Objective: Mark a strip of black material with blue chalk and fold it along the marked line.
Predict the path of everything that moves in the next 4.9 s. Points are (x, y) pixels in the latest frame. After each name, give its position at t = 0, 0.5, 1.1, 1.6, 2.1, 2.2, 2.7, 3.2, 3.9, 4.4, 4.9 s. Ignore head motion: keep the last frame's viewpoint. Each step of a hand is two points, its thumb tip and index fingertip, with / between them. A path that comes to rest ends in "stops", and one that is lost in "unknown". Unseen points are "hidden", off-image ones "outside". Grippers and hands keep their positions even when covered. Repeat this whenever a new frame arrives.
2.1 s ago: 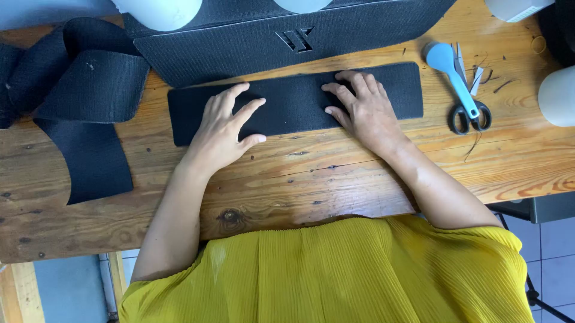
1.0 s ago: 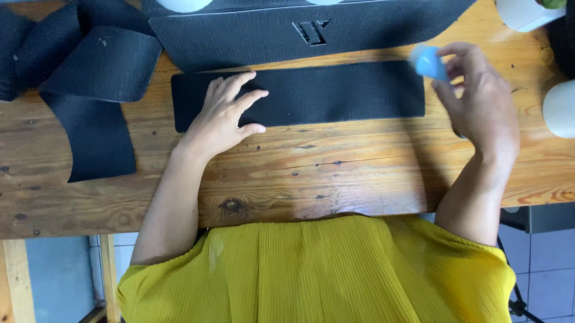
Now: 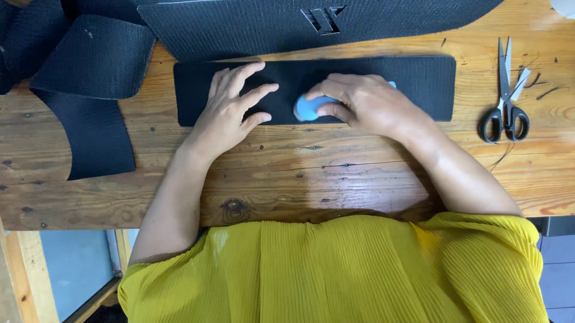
black rectangular strip: (314, 92) (316, 87) (317, 89) (317, 85) (318, 83) (319, 83) (317, 81) (316, 85) (308, 83) (293, 84) (280, 87)
light blue brush-like tool with round head: (318, 106) (322, 102) (321, 111) (327, 122) (328, 96) (332, 75) (322, 93) (321, 113) (347, 67) (349, 80) (353, 129)
left hand: (269, 115)/(275, 88) (271, 114)/(278, 86) (271, 113)/(279, 86) (273, 113)/(277, 83) (273, 111)/(279, 83) (273, 111)/(279, 82) (273, 110)/(278, 80) (271, 111)/(277, 82) (263, 111)/(267, 82) (260, 108)/(262, 79) (288, 117)/(293, 87)
right hand: (316, 110)/(308, 100) (324, 110)/(312, 94) (322, 118)/(309, 104) (327, 131)/(313, 119) (328, 105)/(316, 88) (330, 83)/(323, 65) (322, 104)/(313, 85) (322, 125)/(307, 108) (347, 75)/(340, 57) (347, 89)/(340, 71) (343, 135)/(331, 126)

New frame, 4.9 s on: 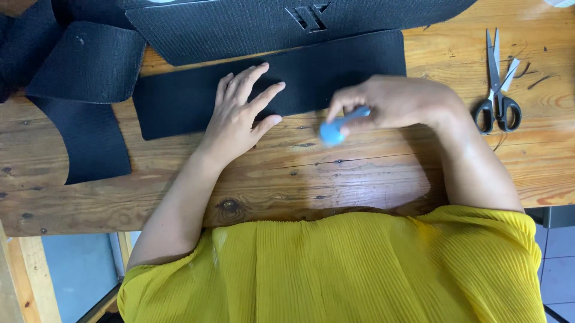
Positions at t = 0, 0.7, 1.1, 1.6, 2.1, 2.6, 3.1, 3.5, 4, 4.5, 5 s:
black rectangular strip: (270, 86) (271, 87) (273, 89) (273, 92) (272, 92) (273, 92) (273, 93) (274, 94) (282, 98) (297, 99) (308, 95)
light blue brush-like tool with round head: (341, 125) (332, 79) (357, 66) (406, 83) (396, 69) (387, 62) (402, 98) (361, 71) (335, 65) (328, 79) (325, 84)
left hand: (280, 116)/(284, 86) (277, 112)/(288, 90) (289, 117)/(288, 92) (292, 117)/(304, 91) (290, 118)/(304, 91) (291, 118)/(303, 91) (291, 119)/(303, 92) (287, 114)/(306, 93) (299, 122)/(296, 97) (300, 124)/(300, 99) (298, 124)/(293, 92)
right hand: (334, 131)/(322, 123) (332, 87)/(324, 72) (360, 75)/(352, 56) (406, 87)/(403, 84) (401, 73)/(398, 60) (393, 69)/(390, 51) (408, 106)/(393, 96) (372, 76)/(355, 62) (341, 73)/(333, 55) (331, 86)/(330, 70) (333, 91)/(322, 75)

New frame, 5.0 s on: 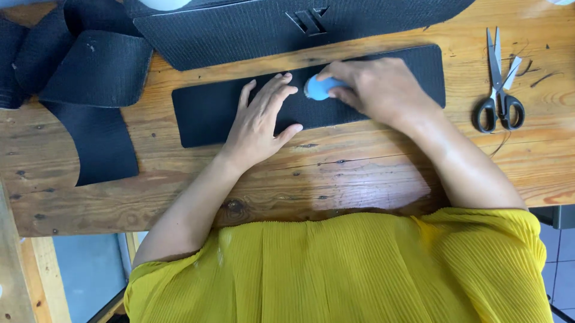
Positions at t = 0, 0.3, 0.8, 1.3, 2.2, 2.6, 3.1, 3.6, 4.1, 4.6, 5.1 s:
black rectangular strip: (309, 97) (311, 98) (318, 96) (325, 91) (344, 92) (345, 89) (346, 87) (346, 81) (345, 81) (345, 79) (350, 91)
light blue brush-like tool with round head: (326, 85) (332, 74) (318, 95) (323, 84) (308, 79) (301, 91) (303, 90) (309, 90) (299, 95) (300, 89) (290, 108)
left hand: (300, 126)/(295, 94) (289, 121)/(296, 97) (303, 132)/(285, 72) (272, 122)/(271, 83) (280, 129)/(286, 83) (288, 138)/(267, 60) (265, 130)/(268, 82) (267, 128)/(267, 80) (268, 133)/(262, 74) (250, 137)/(246, 75) (246, 136)/(249, 79)
right hand: (334, 93)/(323, 77) (338, 81)/(329, 64) (323, 103)/(312, 88) (328, 91)/(321, 73) (313, 88)/(303, 67) (304, 97)/(294, 82) (305, 100)/(295, 82) (313, 101)/(301, 81) (302, 105)/(292, 87) (301, 98)/(297, 82) (293, 118)/(285, 99)

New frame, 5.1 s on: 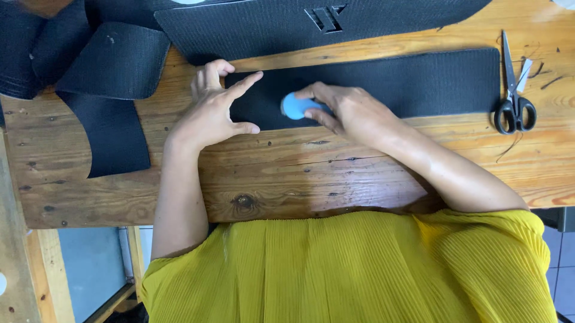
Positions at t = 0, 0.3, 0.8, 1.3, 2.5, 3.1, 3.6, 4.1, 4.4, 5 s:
black rectangular strip: (362, 91) (360, 81) (357, 85) (359, 115) (360, 114) (360, 112) (362, 109) (361, 115) stops
light blue brush-like tool with round head: (304, 106) (307, 91) (306, 93) (299, 96) (235, 118) (233, 116) (318, 90) (315, 89) (337, 51) (323, 95)
left hand: (257, 133)/(262, 76) (259, 123)/(245, 61) (241, 90)/(237, 73) (241, 76)/(248, 72) (232, 75)/(244, 69) (235, 72)/(246, 66) (235, 66)/(247, 64) (236, 72)/(242, 67) stops
right hand: (306, 115)/(298, 97) (309, 100)/(304, 83) (305, 101)/(303, 85) (300, 101)/(298, 86) (244, 122)/(237, 111) (247, 120)/(240, 113) (328, 98)/(321, 84) (318, 97)/(318, 87) (345, 72)/(340, 64) (329, 100)/(324, 92)

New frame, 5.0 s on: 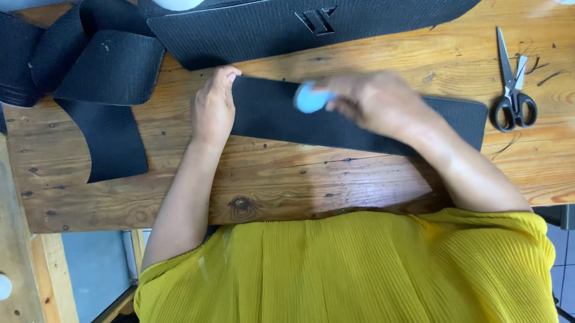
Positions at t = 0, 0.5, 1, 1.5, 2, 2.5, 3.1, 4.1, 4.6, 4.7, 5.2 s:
black rectangular strip: (356, 118) (356, 115) (356, 104) (356, 101) (354, 94) (352, 87) (353, 87) (357, 93) (368, 93) (361, 95) (340, 73)
light blue brush-like tool with round head: (317, 97) (318, 83) (315, 115) (310, 129) (309, 146) (314, 162) (308, 167) (283, 106) (277, 110) (282, 152) (313, 156)
left hand: (232, 77)/(238, 71) (228, 76)/(233, 72) (227, 74)/(232, 70) (226, 73)/(231, 69) (222, 72)/(228, 70) (220, 72)/(225, 69) (218, 71)/(224, 69) (223, 71)/(229, 68) (235, 77)/(241, 70) (226, 70)/(233, 64) (198, 64)/(208, 61)
right hand: (324, 102)/(319, 94) (334, 91)/(320, 74) (324, 116)/(305, 107) (322, 130)/(303, 121) (316, 148)/(301, 139) (318, 160)/(305, 157) (315, 163)/(299, 161) (295, 118)/(275, 104) (287, 120)/(267, 105) (294, 146)/(265, 143) (322, 149)/(297, 147)

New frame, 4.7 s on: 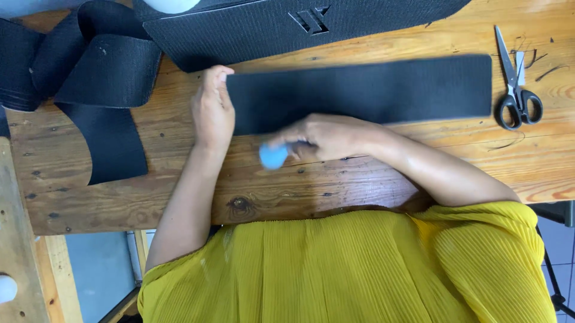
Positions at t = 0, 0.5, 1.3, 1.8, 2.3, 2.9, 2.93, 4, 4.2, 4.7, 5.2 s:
black rectangular strip: (358, 95) (336, 73) (322, 80) (326, 79) (326, 80) (323, 80) (322, 81) (315, 81) (324, 87) (328, 99) (330, 87)
light blue brush-like tool with round head: (279, 153) (310, 156) (305, 98) (309, 174) (291, 158) (294, 175) (297, 177) (326, 161) (293, 102) (292, 162) (286, 97)
left hand: (223, 73)/(229, 67) (195, 68)/(205, 65) (184, 80)/(192, 77) (189, 82)/(197, 78) (189, 82)/(197, 79) (185, 84)/(193, 80) (183, 84)/(192, 80) (176, 81)/(185, 78) (185, 83)/(194, 80) (190, 85)/(198, 81) (193, 85)/(201, 80)
right hand: (291, 148)/(262, 145) (319, 150)/(294, 148) (312, 109)/(293, 90) (312, 169)/(296, 169) (303, 157)/(281, 155) (299, 176)/(277, 173) (304, 173)/(280, 171) (330, 162)/(314, 159) (302, 111)/(280, 91) (299, 160)/(277, 160) (294, 106)/(275, 89)

